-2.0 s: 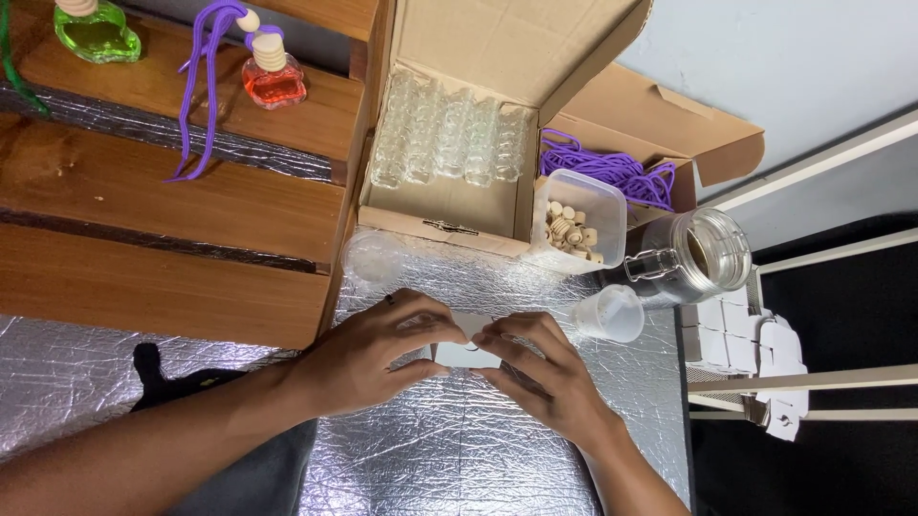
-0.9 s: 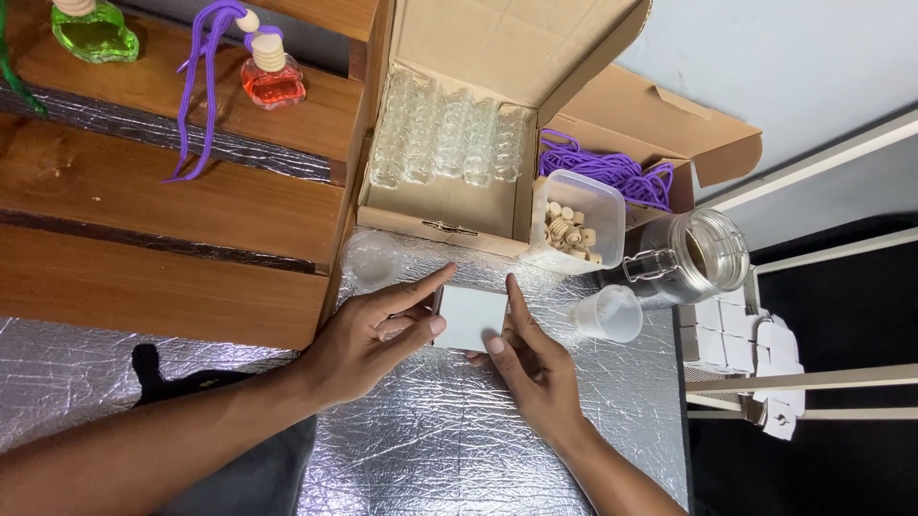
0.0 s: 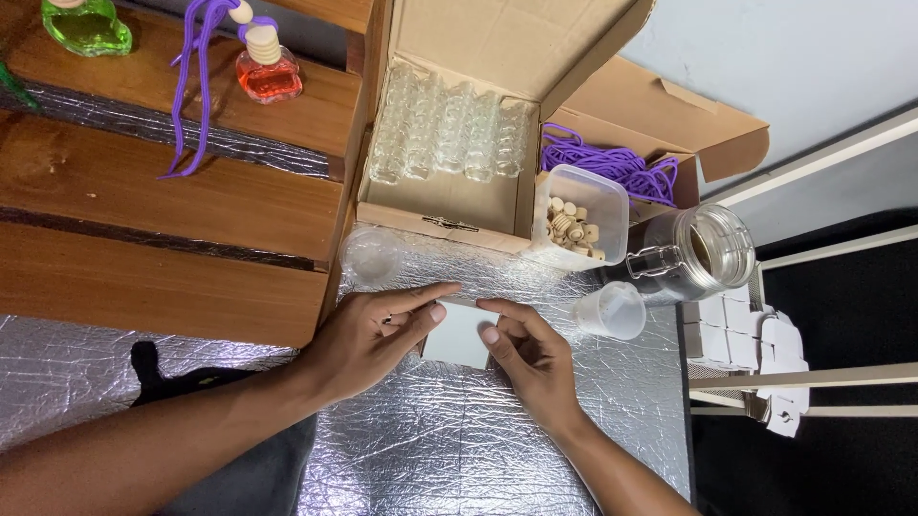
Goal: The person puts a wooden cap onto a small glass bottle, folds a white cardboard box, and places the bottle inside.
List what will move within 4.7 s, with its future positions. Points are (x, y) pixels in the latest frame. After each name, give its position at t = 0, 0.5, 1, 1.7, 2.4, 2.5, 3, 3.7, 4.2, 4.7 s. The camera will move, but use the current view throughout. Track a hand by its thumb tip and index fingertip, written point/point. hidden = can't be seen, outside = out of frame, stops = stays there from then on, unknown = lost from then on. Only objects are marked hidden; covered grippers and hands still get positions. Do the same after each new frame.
small white cardboard box: (460, 334) (456, 346) (465, 307) (467, 306) (470, 298) (471, 298) (468, 300) (479, 323) (473, 321) (464, 345)
left hand: (437, 318)/(460, 279) (439, 328)/(464, 307) (435, 318)/(441, 255) (436, 326)/(441, 255) (432, 327)/(443, 272) (433, 328)/(447, 283) (424, 331)/(441, 300) (446, 351)/(457, 305) (432, 335)/(442, 297) (440, 358)/(466, 321)
right hand: (487, 335)/(481, 304) (487, 341)/(479, 322) (493, 333)/(508, 273) (486, 342)/(506, 275) (493, 329)/(501, 298) (487, 329)/(496, 300) (477, 338)/(497, 300) (489, 339)/(499, 303) (487, 344)/(507, 304) (474, 361)/(483, 329)

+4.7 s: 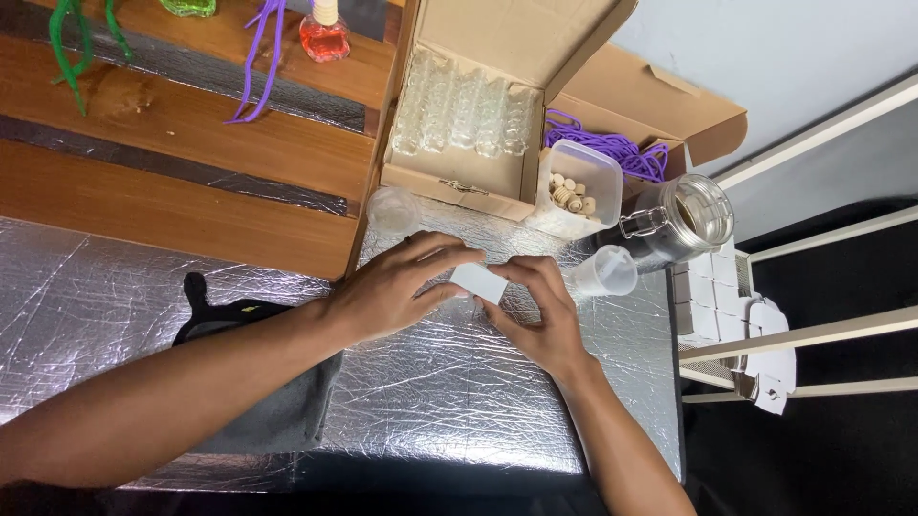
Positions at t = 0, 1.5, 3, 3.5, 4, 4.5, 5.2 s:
left hand: (457, 290)/(480, 258) (446, 278)/(480, 251) (446, 292)/(477, 268) (442, 281)/(471, 250) (449, 279)/(477, 252) (452, 262)/(464, 242) (455, 279)/(451, 258)
right hand: (485, 299)/(494, 266) (494, 295)/(505, 272) (490, 299)/(502, 278) (495, 298)/(511, 273) (491, 295)/(505, 272) (506, 288)/(497, 274) (466, 311)/(494, 248)

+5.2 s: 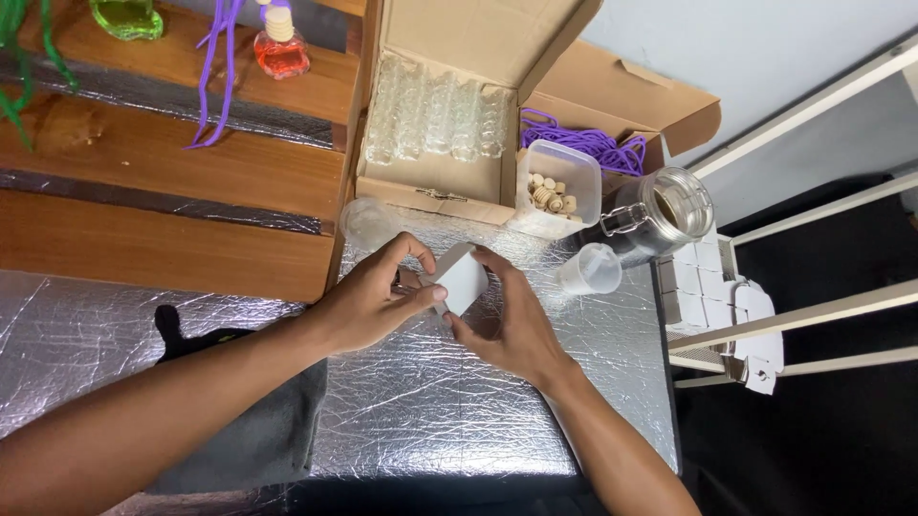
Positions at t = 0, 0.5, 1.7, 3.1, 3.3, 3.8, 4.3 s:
small white cardboard box: (459, 280) (545, 270) (753, 232) (720, 222) stops
left hand: (438, 293)/(432, 271) (446, 341)/(455, 341) (640, 382)/(652, 386) (676, 402)/(653, 381) stops
right hand: (453, 323)/(477, 257) (536, 306)/(569, 258) (747, 234)/(761, 235) (730, 220)/(734, 220) stops

